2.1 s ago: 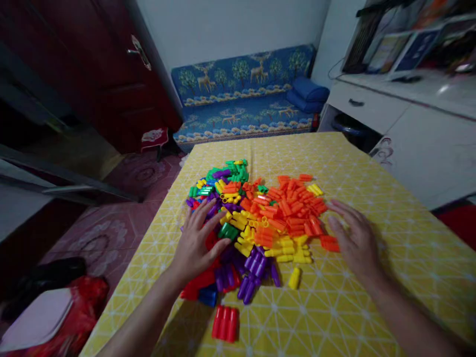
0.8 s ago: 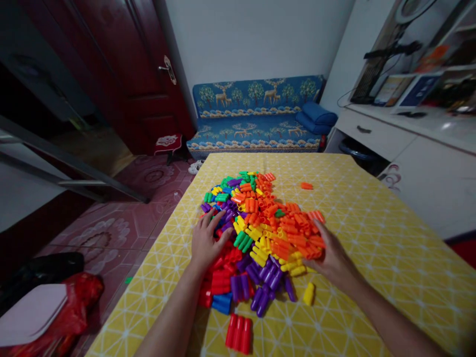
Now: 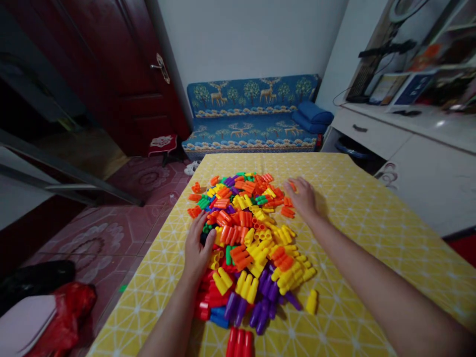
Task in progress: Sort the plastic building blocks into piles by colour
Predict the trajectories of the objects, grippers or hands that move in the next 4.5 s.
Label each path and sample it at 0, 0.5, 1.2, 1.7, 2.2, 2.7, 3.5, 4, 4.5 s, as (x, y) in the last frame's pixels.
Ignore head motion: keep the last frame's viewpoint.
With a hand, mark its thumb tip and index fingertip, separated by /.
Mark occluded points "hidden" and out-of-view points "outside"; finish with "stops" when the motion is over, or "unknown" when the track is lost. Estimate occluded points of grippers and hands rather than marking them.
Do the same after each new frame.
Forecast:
pile of colourful plastic blocks: (247, 243) (241, 247) (244, 247) (230, 252) (226, 251) (227, 245) (224, 250) (226, 256) (230, 262)
orange plastic block: (292, 185) (268, 179) (268, 179) (268, 179) (268, 179) (268, 177) hidden hidden hidden
left hand: (213, 230)/(209, 215) (188, 226)/(193, 215) (202, 207)/(203, 197) (193, 212)/(202, 202) (189, 211)/(196, 204) (194, 214)/(200, 206) (197, 215)/(198, 202) (197, 212)/(199, 202) (230, 207)/(230, 190)
right hand: (286, 183)/(286, 180) (266, 205)/(261, 197) (292, 288)/(296, 242) (254, 274)/(247, 240) (243, 266)/(230, 236) (260, 178)/(265, 173) (228, 199)/(232, 192) (252, 209)/(257, 200) (234, 199)/(237, 184)

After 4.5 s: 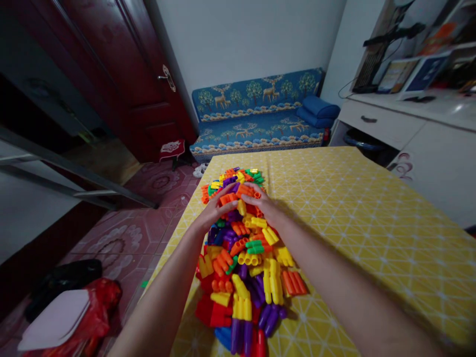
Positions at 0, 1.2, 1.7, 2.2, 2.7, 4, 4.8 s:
pile of colourful plastic blocks: (242, 253) (240, 248) (244, 248) (238, 239) (243, 234) (256, 233) (267, 228)
left hand: (239, 202)/(238, 187) (225, 208)/(223, 191) (221, 327)/(216, 259) (238, 247)/(231, 211) (218, 180)/(215, 179) (243, 191)/(238, 182) (228, 165)/(223, 164)
right hand: (242, 195)/(244, 181) (236, 211)/(246, 190) (295, 319)/(288, 258) (247, 245)/(245, 209) (252, 181)/(254, 175) (278, 192)/(273, 184) (295, 186)/(283, 187)

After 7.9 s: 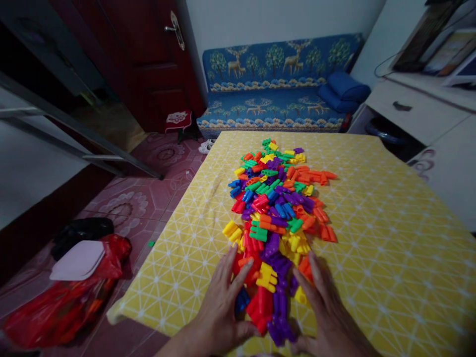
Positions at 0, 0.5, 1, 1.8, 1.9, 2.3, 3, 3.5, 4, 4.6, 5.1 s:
pile of colourful plastic blocks: (274, 223) (275, 209) (272, 204) (274, 199) (275, 196) (273, 202) (263, 205) (265, 205) (265, 204) (265, 205) (263, 207)
red triple block: (260, 311) (266, 288) hidden hidden hidden hidden hidden hidden hidden hidden hidden
left hand: (261, 333)/(252, 265) (265, 275)/(272, 249) (266, 188)/(265, 166) (247, 259)/(253, 234) (248, 236)/(254, 214) (212, 198)/(205, 191) (226, 173)/(232, 168) (227, 175)/(230, 171) (227, 175)/(230, 171) (227, 175)/(229, 171) (233, 176)/(235, 171)
right hand: (291, 330)/(296, 272) (281, 275)/(265, 264) (273, 190)/(271, 172) (250, 262)/(246, 252) (253, 240)/(251, 232) (340, 210)/(341, 195) (271, 201)/(277, 181) (323, 165)/(321, 167) (308, 154)/(293, 157) (285, 141)/(274, 151) (282, 183)/(288, 172)

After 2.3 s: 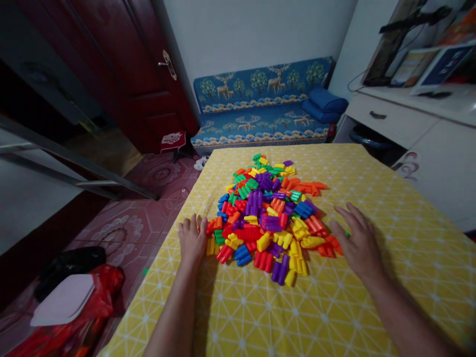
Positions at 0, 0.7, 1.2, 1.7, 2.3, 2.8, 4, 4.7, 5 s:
pile of colourful plastic blocks: (266, 218) (257, 222) (260, 221) (259, 221) (259, 222) (257, 225) (255, 226) stops
bunch of yellow blocks: hidden hidden hidden hidden hidden (277, 233) (261, 225) (274, 229) (283, 229)
left hand: (205, 219)/(198, 212) (217, 192)/(224, 186) (218, 194)/(222, 189) (219, 194)/(222, 189) (219, 194)/(221, 189) (225, 195)/(227, 189) stops
right hand: (332, 222)/(332, 206) (264, 218)/(268, 197) (312, 176)/(311, 178) (294, 168)/(282, 171) (273, 156)/(264, 165) (273, 198)/(279, 186) (267, 234)/(265, 216) (276, 231)/(281, 224) (281, 229)/(286, 226)

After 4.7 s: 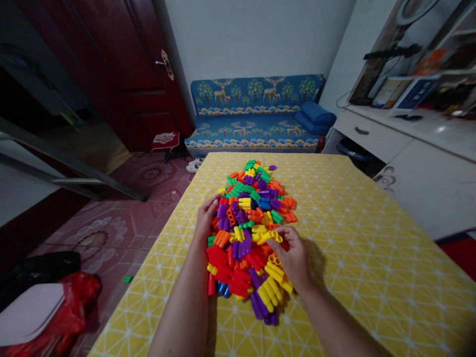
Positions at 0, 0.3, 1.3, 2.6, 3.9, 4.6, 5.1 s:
bunch of yellow blocks: (268, 236) (277, 236) (284, 240) (283, 247) (273, 252) hidden hidden
left hand: (218, 201)/(220, 196) (218, 201)/(220, 195) (217, 201)/(220, 196) (219, 201)/(221, 196) (255, 230)/(259, 223) (255, 224)/(270, 210) (246, 218)/(251, 200)
right hand: (270, 238)/(275, 230) (276, 236)/(280, 233) (274, 237)/(278, 238) (287, 237)/(284, 240) (285, 268)/(282, 255) (268, 245)/(267, 223) (290, 229)/(297, 214)

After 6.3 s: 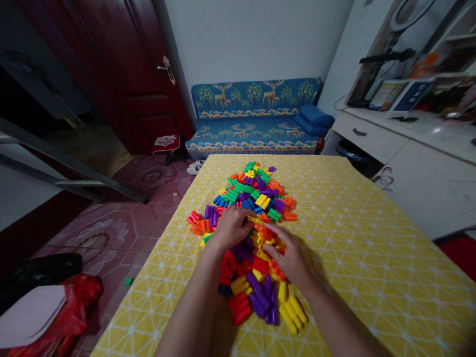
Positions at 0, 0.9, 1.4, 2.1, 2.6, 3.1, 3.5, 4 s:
yellow multi-tube block: (265, 233) (265, 233) (258, 237) (277, 223) (289, 223) (312, 200) (281, 191) (279, 194)
left hand: (250, 223)/(258, 217) (250, 215)/(253, 210) (254, 221)/(260, 216) (265, 232)/(273, 213) (268, 233)/(271, 217) (262, 232)/(267, 222) (258, 229)/(263, 222) (256, 228)/(262, 221)
right hand: (267, 243)/(264, 224) (272, 220)/(265, 216) (264, 247)/(258, 228) (271, 229)/(272, 215) (284, 219)/(284, 216) (309, 201)/(310, 195) (277, 193)/(275, 185) (276, 197)/(276, 192)

